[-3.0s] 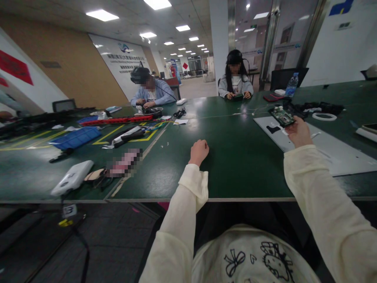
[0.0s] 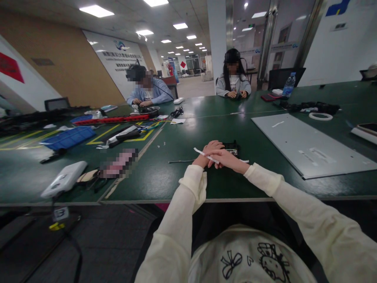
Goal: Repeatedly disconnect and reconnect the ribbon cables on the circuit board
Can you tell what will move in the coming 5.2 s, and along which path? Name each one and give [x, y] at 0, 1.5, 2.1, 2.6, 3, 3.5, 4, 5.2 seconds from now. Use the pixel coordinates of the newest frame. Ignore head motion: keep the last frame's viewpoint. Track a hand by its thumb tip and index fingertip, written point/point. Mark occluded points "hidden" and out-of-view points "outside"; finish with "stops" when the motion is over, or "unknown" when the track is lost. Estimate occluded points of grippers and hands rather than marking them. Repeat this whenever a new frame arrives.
white tape strip: [278, 124] [272, 126] [219, 124] [207, 137] [197, 148] [194, 159] [201, 159] [202, 159]
right hand: [206, 155]/[202, 154] [282, 120]/[277, 118] [228, 124]/[224, 124] unknown

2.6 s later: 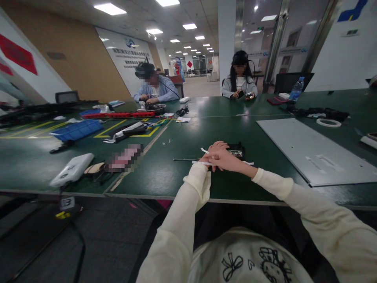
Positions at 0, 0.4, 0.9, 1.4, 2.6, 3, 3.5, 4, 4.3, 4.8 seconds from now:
circuit board in black bracket with cables: [234, 151] [235, 151] [235, 151] [235, 150] [234, 150] [232, 143] [233, 133] [238, 130] [242, 135] [236, 143]
gray flat display panel: [311, 149] [311, 149] [311, 149] [311, 149] [310, 148] [300, 147] [282, 151] [260, 156] [245, 156] [239, 151]
white tape strip: [210, 154] [208, 153] [207, 151] [211, 155] [211, 154] [207, 151] [207, 145] [209, 137] [215, 142] [214, 151]
white tape strip: [215, 136] [205, 146] [201, 157] [206, 158] [207, 158] [204, 156] [204, 150] [207, 142] [211, 146] [210, 152]

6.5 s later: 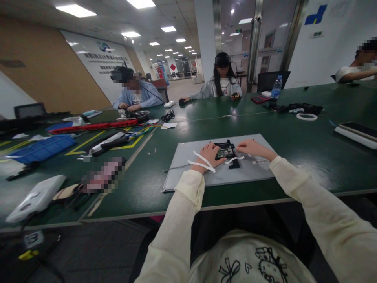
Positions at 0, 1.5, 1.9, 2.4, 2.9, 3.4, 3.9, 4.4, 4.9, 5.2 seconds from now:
white tape strip: [204, 160] [209, 159] [213, 161] [214, 163] [215, 164] [215, 164] [214, 162] stops
white tape strip: [200, 165] [203, 164] [208, 167] [211, 169] stops
left hand: [225, 159]/[220, 150] [226, 144]/[229, 146] [232, 154]/[233, 151] [231, 158]/[232, 156] [232, 158]/[232, 157] [231, 160]/[231, 158] [226, 161]/[228, 159] [228, 166]/[227, 162] [228, 161]/[227, 160] [228, 160]/[227, 159]
right hand: [237, 148]/[238, 152] [238, 149]/[236, 151] [238, 153]/[241, 156] [239, 155]/[241, 158] [240, 155]/[241, 157] [241, 157]/[239, 154] [238, 155]/[235, 153] [229, 176]/[226, 173] [229, 179]/[221, 176] [229, 173]/[224, 175]

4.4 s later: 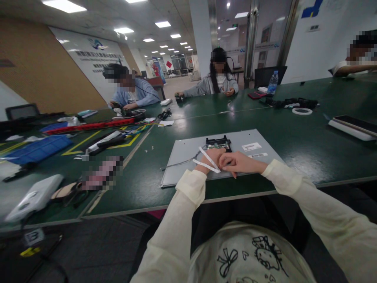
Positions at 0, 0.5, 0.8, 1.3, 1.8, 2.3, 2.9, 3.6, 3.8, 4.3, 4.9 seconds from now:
white tape strip: [209, 158] [208, 158] [207, 158] [227, 131] [219, 136] [223, 135] [223, 137] [226, 141] stops
white tape strip: [206, 165] [206, 166] [206, 166] [205, 166] [202, 151] [207, 153] [207, 154] [209, 152] [209, 152] [209, 151] [210, 154]
left hand: [223, 162]/[223, 158] [223, 157]/[223, 156] [224, 155]/[222, 155] [220, 149]/[219, 150] [212, 135]/[216, 131] [214, 139]/[217, 132] [215, 140]/[216, 132] [218, 144]/[222, 139] stops
right hand: [224, 171]/[221, 168] [223, 173]/[216, 171] [224, 168]/[219, 170] [233, 136]/[230, 134] [226, 141]/[224, 139] [230, 137]/[230, 136] [229, 139]/[229, 137] [233, 143]/[231, 141] [233, 144]/[231, 142] [232, 145]/[231, 143] [235, 146]/[233, 142]

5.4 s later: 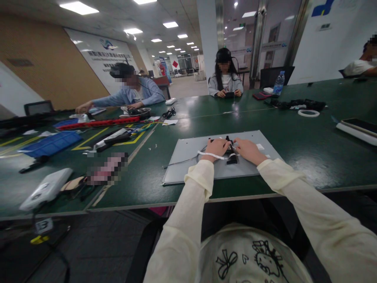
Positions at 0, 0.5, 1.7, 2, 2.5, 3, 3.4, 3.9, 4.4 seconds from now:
white tape strip: hidden hidden [219, 135] [225, 139] hidden hidden hidden [227, 142] hidden
white tape strip: [211, 155] [211, 156] [198, 166] [198, 166] [197, 161] [200, 152] [200, 150] [199, 150] [197, 153]
left hand: [230, 142]/[228, 144] [228, 144]/[228, 142] [206, 148]/[202, 143] [202, 157]/[195, 153] [197, 156]/[197, 152] [196, 158]/[202, 151] [194, 157]/[202, 152] [194, 157]/[199, 156] [195, 157]/[199, 153]
right hand: [238, 147]/[234, 143] [228, 145]/[223, 142] [232, 138]/[229, 139] [231, 138]/[229, 138] [212, 142]/[210, 141] [210, 149]/[208, 149] [209, 148]/[208, 149] [205, 153]/[205, 155] [205, 144]/[204, 144]

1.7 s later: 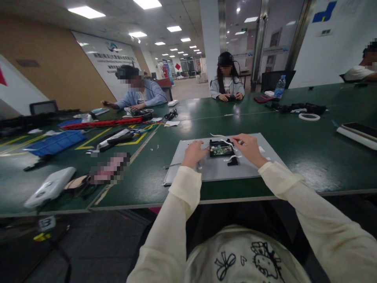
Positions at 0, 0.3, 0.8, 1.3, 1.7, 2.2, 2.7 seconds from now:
white tape strip: [220, 137] [227, 141] hidden hidden hidden [228, 143] hidden
white tape strip: [199, 167] [200, 167] [199, 162] [202, 153] [202, 152] [200, 151] [199, 154]
left hand: [208, 149]/[204, 144] [203, 158]/[196, 154] [199, 158]/[199, 153] [197, 159]/[203, 152] [196, 158]/[203, 153] [196, 158]/[200, 157] [197, 158]/[200, 154]
right hand: [233, 140]/[231, 140] [233, 140]/[230, 140] [213, 143]/[211, 142] [212, 150]/[210, 150] [210, 150]/[209, 150] [206, 155]/[206, 156] [207, 146]/[206, 146]

